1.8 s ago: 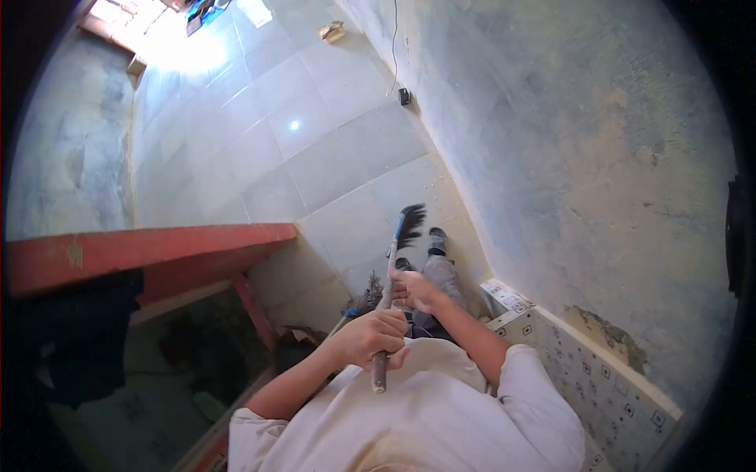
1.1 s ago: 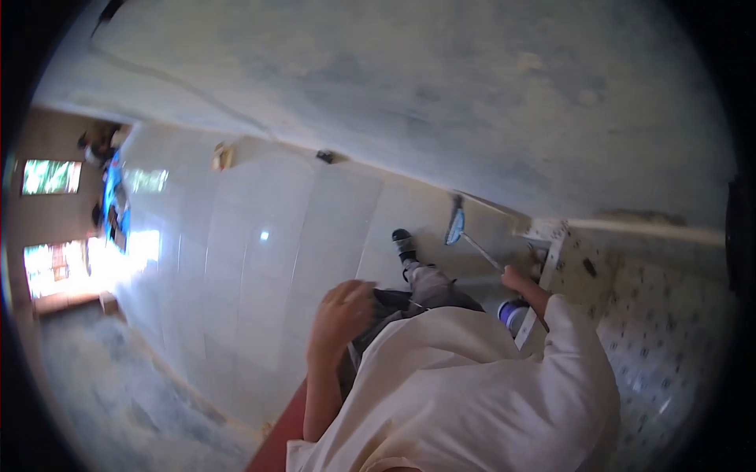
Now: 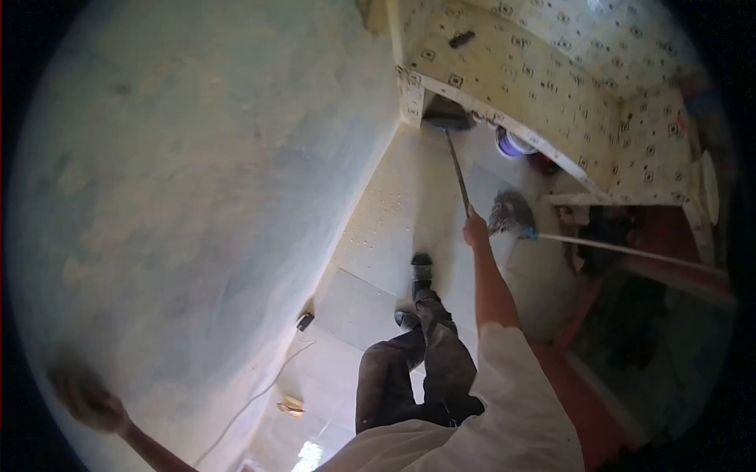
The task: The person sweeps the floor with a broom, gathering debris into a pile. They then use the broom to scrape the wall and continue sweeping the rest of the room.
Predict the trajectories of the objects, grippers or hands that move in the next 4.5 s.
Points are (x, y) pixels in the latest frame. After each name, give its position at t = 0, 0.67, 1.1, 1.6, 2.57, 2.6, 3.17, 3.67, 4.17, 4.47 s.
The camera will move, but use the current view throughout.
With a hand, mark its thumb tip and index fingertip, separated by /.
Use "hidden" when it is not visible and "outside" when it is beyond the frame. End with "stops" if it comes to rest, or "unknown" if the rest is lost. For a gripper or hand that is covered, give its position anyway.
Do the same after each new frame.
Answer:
broom with blue head and black bristles: (457, 169) (393, 313) (404, 203) (389, 331) (456, 299) (452, 311) (420, 360) (356, 298) (395, 396) (380, 380)
left hand: (94, 389)/(65, 365) (97, 424)/(87, 411) (97, 415)/(91, 395) (104, 424)/(99, 411) (108, 463)/(93, 449) (111, 467)/(96, 453) (303, 461)/(303, 453) outside outside outside
right hand: (469, 221)/(473, 204) (417, 377)/(424, 362) (416, 248)/(417, 233) (414, 382)/(415, 372) (445, 347)/(440, 355) (443, 359)/(437, 368) (424, 403)/(421, 406) (359, 342)/(364, 343) (430, 425)/(439, 424) (412, 410)/(417, 414)

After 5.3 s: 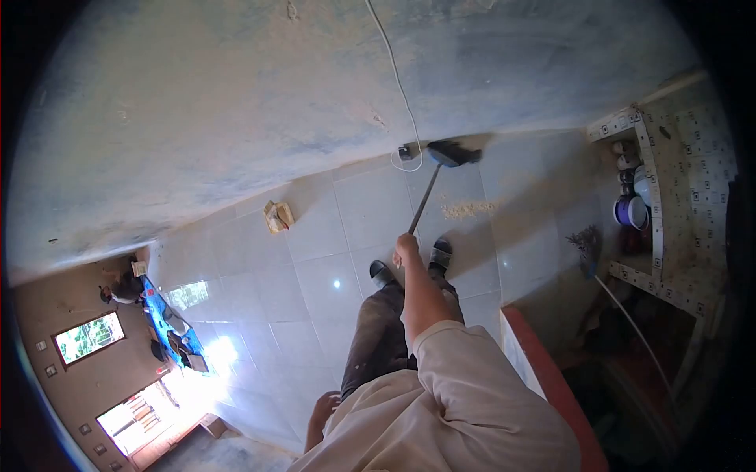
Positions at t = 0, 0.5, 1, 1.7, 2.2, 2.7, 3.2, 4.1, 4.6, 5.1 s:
broom with blue head and black bristles: (426, 195) (436, 278) (419, 216) (416, 327) (310, 266) (405, 353) (344, 276) (418, 372) (427, 219) (398, 364)
left hand: (336, 400)/(339, 394) (300, 404)/(303, 399) (282, 405)/(285, 401) (321, 406)/(324, 401) (274, 400)/(277, 396) (250, 349)/(255, 345) (260, 376)/(264, 373) (276, 372)/(281, 368) (224, 318)/(229, 315) (264, 264)/(271, 263)
right hand: (394, 252)/(399, 254) (447, 328)/(452, 331) (416, 265)/(420, 268) (450, 380)/(460, 380) (349, 287)/(360, 286) (409, 401)/(415, 404) (376, 331)/(387, 334) (405, 427)/(408, 431) (419, 266)/(420, 275) (367, 401)/(361, 408)

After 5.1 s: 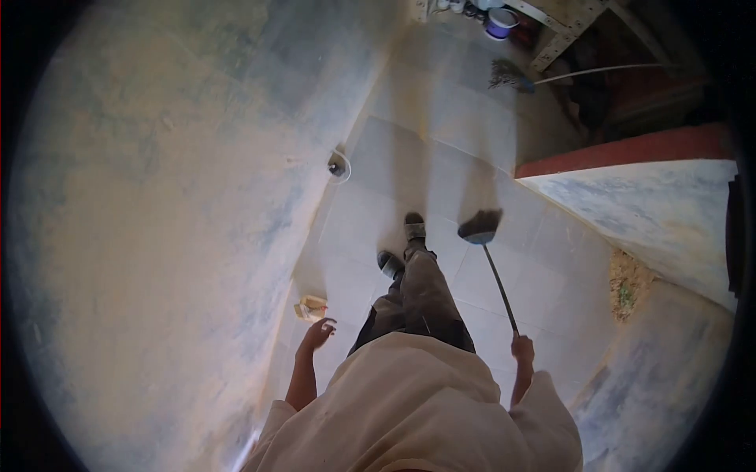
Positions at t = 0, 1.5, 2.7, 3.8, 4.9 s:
broom with blue head and black bristles: (499, 282) (484, 161) (411, 123) (419, 204) (443, 232)
left hand: (331, 327)/(334, 322) outside (443, 162)/(439, 162) (413, 255)/(430, 245) (463, 286)/(459, 277)
right hand: (515, 331)/(517, 342) (503, 222)/(500, 240) (429, 178)/(432, 190) (424, 266)/(426, 277) (463, 292)/(468, 298)

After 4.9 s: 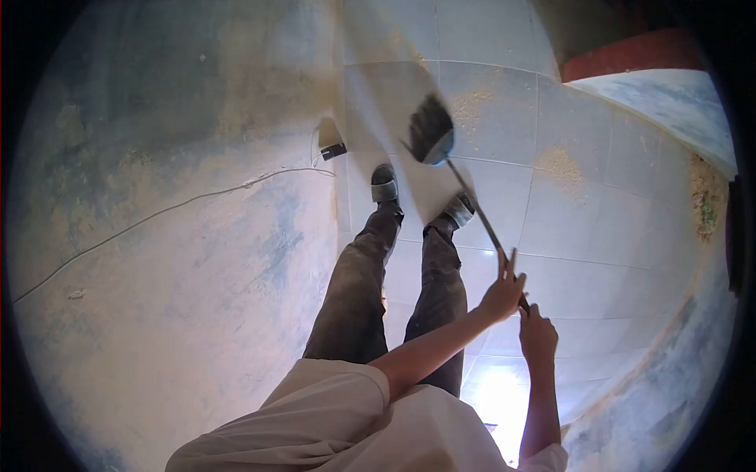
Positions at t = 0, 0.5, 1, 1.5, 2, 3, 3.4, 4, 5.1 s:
broom with blue head and black bristles: (481, 212) (416, 257) (401, 215) (491, 181) outside outside outside (356, 28) (506, 158)
left hand: (525, 294)/(516, 281) (486, 322)/(480, 314) (468, 248)/(466, 243) (535, 279)/(531, 272) (366, 44)/(371, 35) (355, 100)/(360, 96) (356, 137)/(361, 135) (334, 118)/(337, 118) (364, 208)/(371, 207)
right hand: (523, 312)/(532, 316) (499, 347)/(513, 347) (481, 261)/(494, 258) (547, 312)/(553, 312) (372, 58)/(382, 61) (377, 24)/(388, 30) (373, 23)/(385, 36) (381, 87)/(388, 92) (571, 269)/(579, 277)

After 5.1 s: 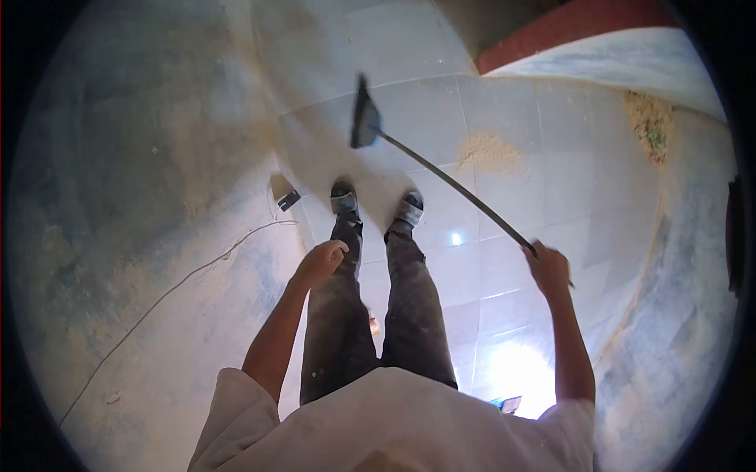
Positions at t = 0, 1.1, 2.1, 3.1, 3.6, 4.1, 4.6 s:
broom with blue head and black bristles: (445, 177) (513, 241) (502, 341) (520, 284) (454, 286) outside (466, 26)
left hand: (340, 253)/(345, 250) (304, 229)/(309, 224) (345, 276)/(353, 269) (485, 40)/(484, 47) (386, 14)/(390, 20) (205, 25)/(217, 24) (163, 86)/(173, 86)
right hand: (525, 249)/(534, 253) (535, 336)/(539, 342) (458, 386)/(447, 386) (477, 297)/(460, 295) (375, 359)/(354, 363) (455, 54)/(449, 73) (445, 70)/(445, 78)

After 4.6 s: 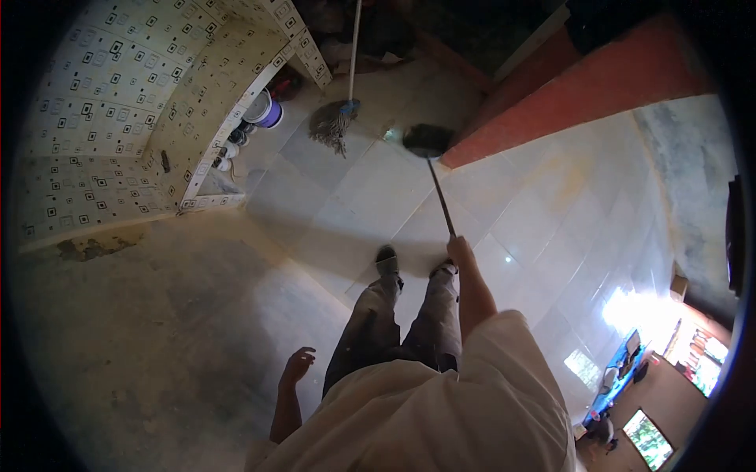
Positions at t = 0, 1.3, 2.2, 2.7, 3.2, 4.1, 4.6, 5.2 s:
broom with blue head and black bristles: (439, 192) (391, 251) (545, 237) (403, 170) (508, 234) (524, 296) (601, 171) (579, 309)
left hand: (309, 356)/(314, 351) (329, 349)/(329, 340) (401, 365)/(400, 355) (365, 377)/(366, 369) (322, 336)/(328, 329) (499, 237)/(495, 233) (582, 165)/(577, 163) (581, 144)/(575, 145)
right hand: (452, 240)/(453, 241) (454, 263)/(457, 264) (595, 265)/(602, 272) (431, 215)/(432, 217) (550, 264)/(555, 264) (510, 344)/(500, 351) (592, 192)/(585, 196) (571, 353)/(565, 360)

